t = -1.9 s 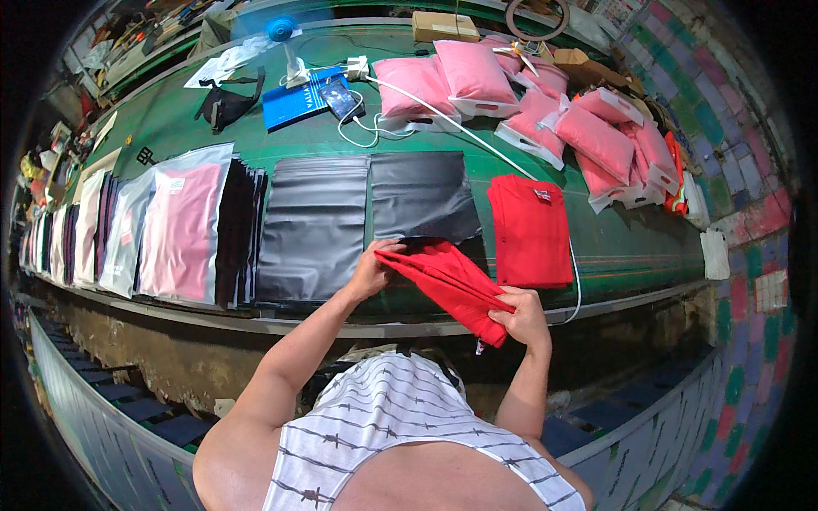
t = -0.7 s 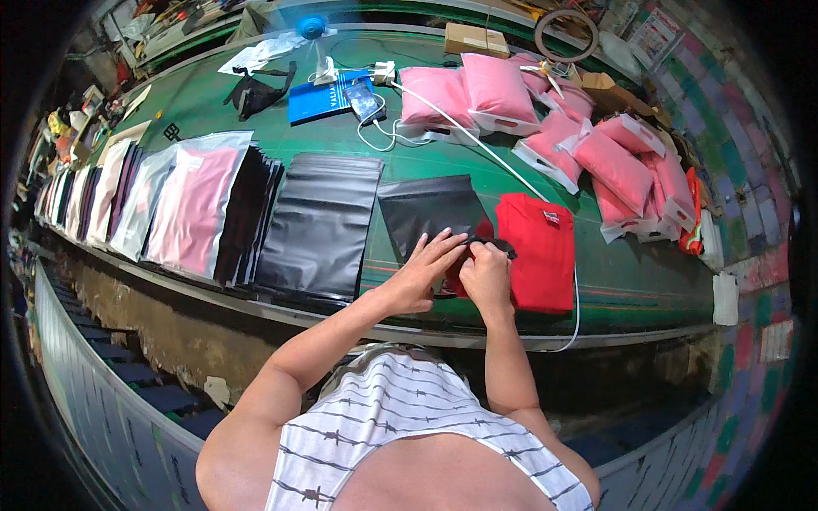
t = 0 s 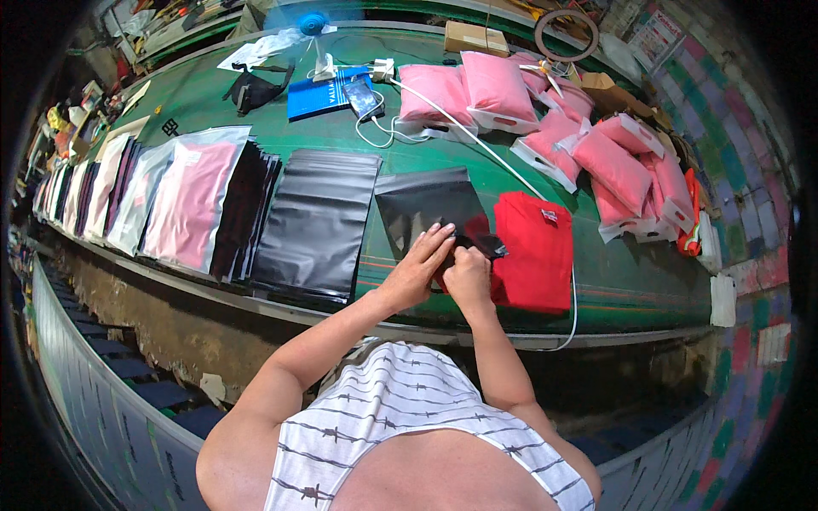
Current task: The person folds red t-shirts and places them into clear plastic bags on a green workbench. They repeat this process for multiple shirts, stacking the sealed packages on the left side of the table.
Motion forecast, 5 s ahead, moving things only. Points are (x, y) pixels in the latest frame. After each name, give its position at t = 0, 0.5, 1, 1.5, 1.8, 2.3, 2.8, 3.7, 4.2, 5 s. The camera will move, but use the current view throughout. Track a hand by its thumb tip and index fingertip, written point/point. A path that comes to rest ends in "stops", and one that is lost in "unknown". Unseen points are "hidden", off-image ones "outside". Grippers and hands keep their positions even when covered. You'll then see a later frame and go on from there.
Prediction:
red t-shirt: (447, 266) hidden hidden hidden hidden hidden hidden hidden (421, 240) (417, 241)
black-backed frosted plastic bag: (432, 215) (428, 218) (432, 230) (428, 228) (425, 228) (422, 227) (422, 228) (437, 251) (420, 233) (417, 237)
left hand: (426, 274)/(453, 237) (413, 286)/(450, 254) (397, 265)/(396, 241) (380, 263)/(381, 241) (395, 270)/(402, 247) (448, 304)/(460, 289) (444, 304)/(444, 299) (371, 229)/(381, 225) (412, 263)/(406, 232) (423, 280)/(420, 251)
right hand: (453, 261)/(453, 258) (433, 263)/(436, 254) (422, 302)/(425, 286) (423, 302)/(429, 304) (476, 289)/(481, 280) (470, 296)/(474, 282) (474, 295)/(478, 279) (521, 247)/(502, 238) (441, 268)/(450, 247) (426, 220)/(433, 200)

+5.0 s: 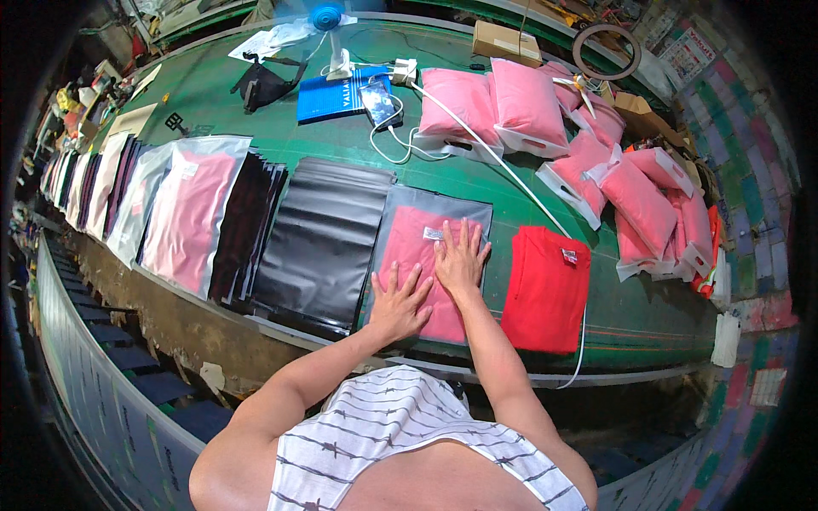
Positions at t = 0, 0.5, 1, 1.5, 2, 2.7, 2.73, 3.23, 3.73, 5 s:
red t-shirt: (428, 273) (428, 273) (428, 273) (428, 273) (428, 273) (428, 273) (428, 273) (432, 279) (404, 279) (189, 225)
black-backed frosted plastic bag: (428, 266) (428, 266) (428, 266) (428, 266) (428, 266) (428, 266) (428, 266) (430, 271) (404, 270) (194, 219)
left hand: (430, 309)/(430, 279) (431, 306)/(430, 276) (434, 246)/(429, 219) (434, 207)/(435, 192) (435, 204)/(437, 200) (391, 215)/(390, 199) (391, 222)/(388, 206) (405, 291)/(399, 259) (374, 297)/(380, 242) (192, 191)/(190, 164)
right hand: (438, 245)/(448, 223) (445, 225)/(455, 206) (445, 225)/(456, 208) (446, 228)/(455, 208) (445, 227)/(456, 208) (445, 225)/(456, 207) (447, 227)/(457, 208) (456, 295)/(478, 273) (453, 285)/(458, 262) (228, 184)/(234, 163)

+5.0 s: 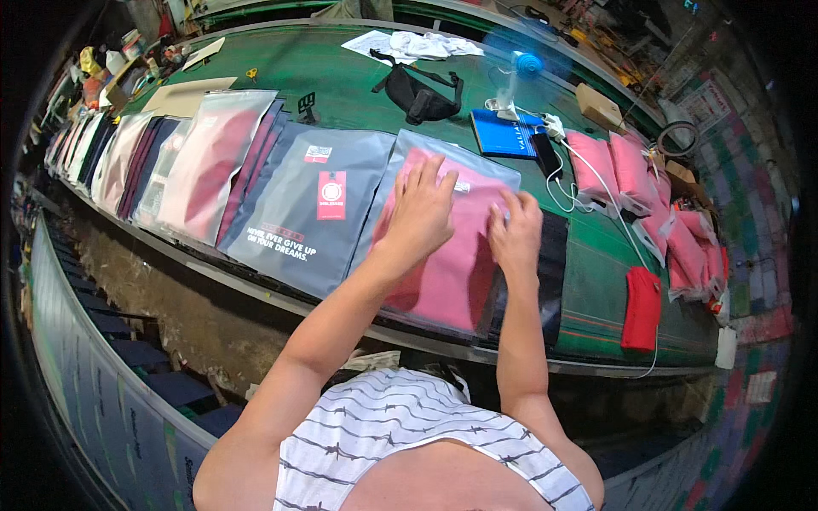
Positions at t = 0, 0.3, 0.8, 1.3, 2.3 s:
black-backed frosted plastic bag: (546, 281) (546, 281) (546, 281) (546, 281) (519, 263)
left hand: (446, 205)/(451, 173) (448, 178)/(440, 157) (433, 182)/(427, 165) (435, 176)/(429, 155) (528, 304)/(525, 278)
right hand: (496, 208)/(508, 190) (450, 175)/(460, 159) (443, 181)/(453, 167) (460, 180)/(466, 168) (533, 294)/(542, 293)

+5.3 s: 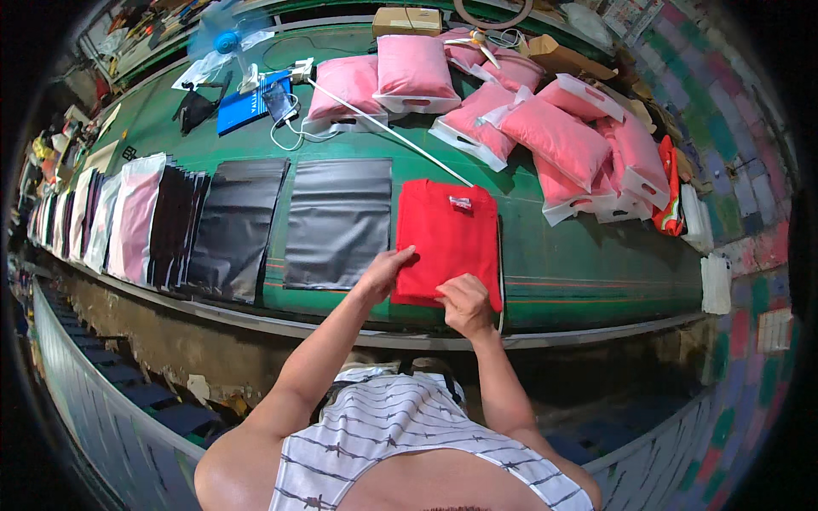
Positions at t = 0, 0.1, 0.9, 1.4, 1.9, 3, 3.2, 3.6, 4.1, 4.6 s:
red t-shirt: (446, 243) (447, 244) (423, 288) (329, 283) (306, 185) (329, 211) (332, 211) (353, 199) (360, 195) (363, 196)
left hand: (414, 252)/(417, 267) (413, 242)/(419, 254) (401, 277)/(405, 250) (312, 278)/(328, 242) (275, 192)/(279, 182) (335, 249)/(338, 241) (332, 245)/(334, 236) (343, 291)/(347, 280) (366, 288)/(370, 284) (321, 279)/(328, 270)
right hand: (446, 296)/(444, 289) (442, 301)/(439, 295) (471, 253)/(488, 237) (365, 259)/(360, 235) (362, 195)/(370, 184) (324, 274)/(346, 258) (338, 268)/(348, 257) (367, 239)/(374, 231) (375, 237)/(381, 227) (378, 237)/(383, 226)

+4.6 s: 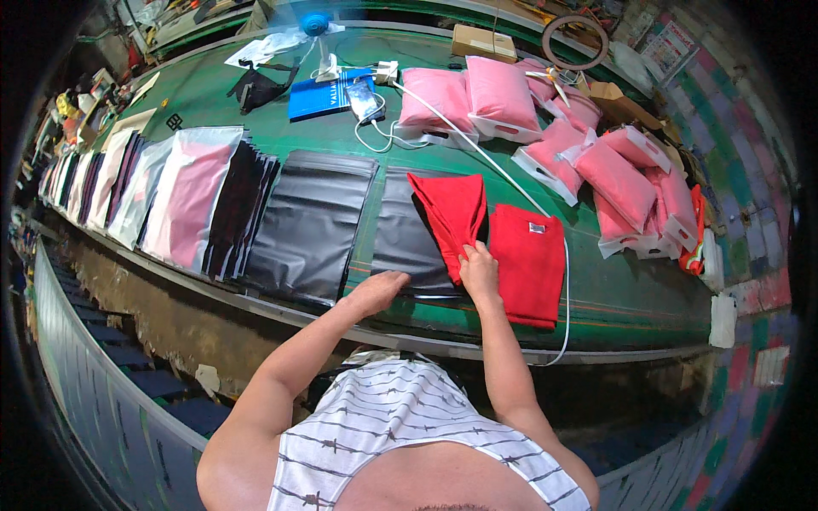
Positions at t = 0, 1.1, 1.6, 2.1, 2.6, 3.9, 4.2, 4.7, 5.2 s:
red t-shirt: (452, 216) (464, 302) (447, 296) (457, 298) (449, 282) (425, 285) hidden hidden hidden
black-backed frosted plastic bag: (418, 233) (427, 222) (418, 215) (423, 220) (429, 228) (428, 223) (425, 222) (426, 227) (429, 230)
left hand: (397, 292)/(406, 283) (386, 286)/(404, 261) (402, 279)/(425, 247) (415, 284)/(443, 236) (425, 286)/(460, 237) (411, 287)/(437, 256) (406, 291)/(435, 262) (395, 265)/(384, 238) (398, 260)/(393, 234)
right hand: (461, 257)/(466, 247) (505, 326)/(505, 309) (471, 320)/(471, 307) (466, 295)/(466, 283) (460, 261)/(460, 255) (428, 276)/(434, 267) (427, 273)/(428, 263) (417, 295)/(420, 288) (411, 281)/(419, 265)

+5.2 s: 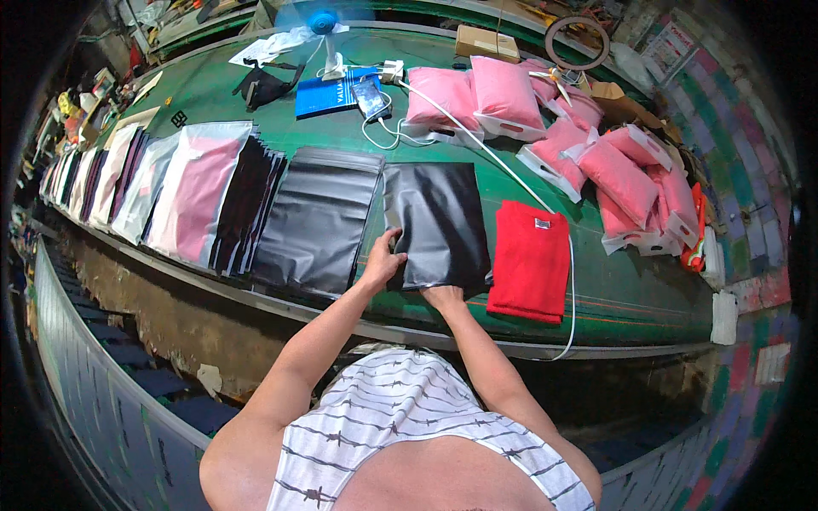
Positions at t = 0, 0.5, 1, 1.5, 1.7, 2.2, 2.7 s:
black-backed frosted plastic bag: (436, 226) (428, 225) (426, 226) (429, 228) (430, 230) (443, 253) (425, 230)
left hand: (404, 257)/(399, 232) (406, 266)/(413, 248) (465, 300)/(468, 294) (402, 296)/(401, 287) (392, 260)/(382, 244) (369, 234)/(385, 227) (384, 250)/(379, 225)
right hand: (418, 278)/(425, 262) (481, 285)/(486, 274) (476, 289)/(478, 277) (475, 288)/(479, 273) (473, 264)/(482, 247) (508, 249)/(498, 241) (466, 260)/(482, 243)

